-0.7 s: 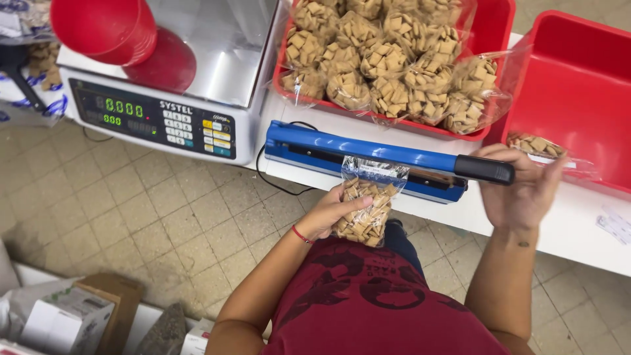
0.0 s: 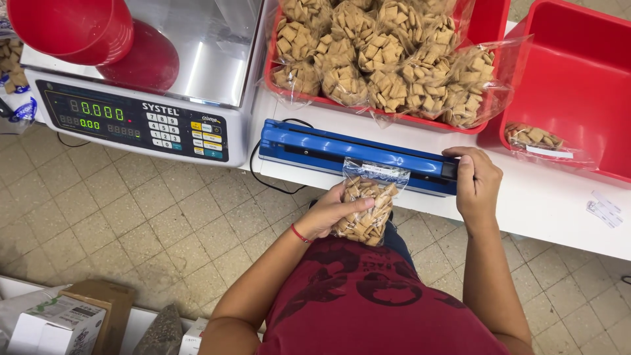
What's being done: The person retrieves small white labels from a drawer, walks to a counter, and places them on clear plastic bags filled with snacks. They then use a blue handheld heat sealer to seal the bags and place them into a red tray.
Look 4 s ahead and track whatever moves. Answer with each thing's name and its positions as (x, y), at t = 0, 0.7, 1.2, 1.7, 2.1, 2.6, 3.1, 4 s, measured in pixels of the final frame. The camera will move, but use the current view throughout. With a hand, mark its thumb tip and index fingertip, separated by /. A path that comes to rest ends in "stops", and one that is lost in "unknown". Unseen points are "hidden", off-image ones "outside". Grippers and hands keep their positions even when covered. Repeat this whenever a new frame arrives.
right hand: (468, 155)/(445, 155) (466, 157)/(440, 152) (466, 157)/(441, 153) (503, 164)/(468, 145) (406, 225)/(416, 171) (392, 226)/(399, 171) (369, 203)/(367, 161) (395, 163)/(385, 142)

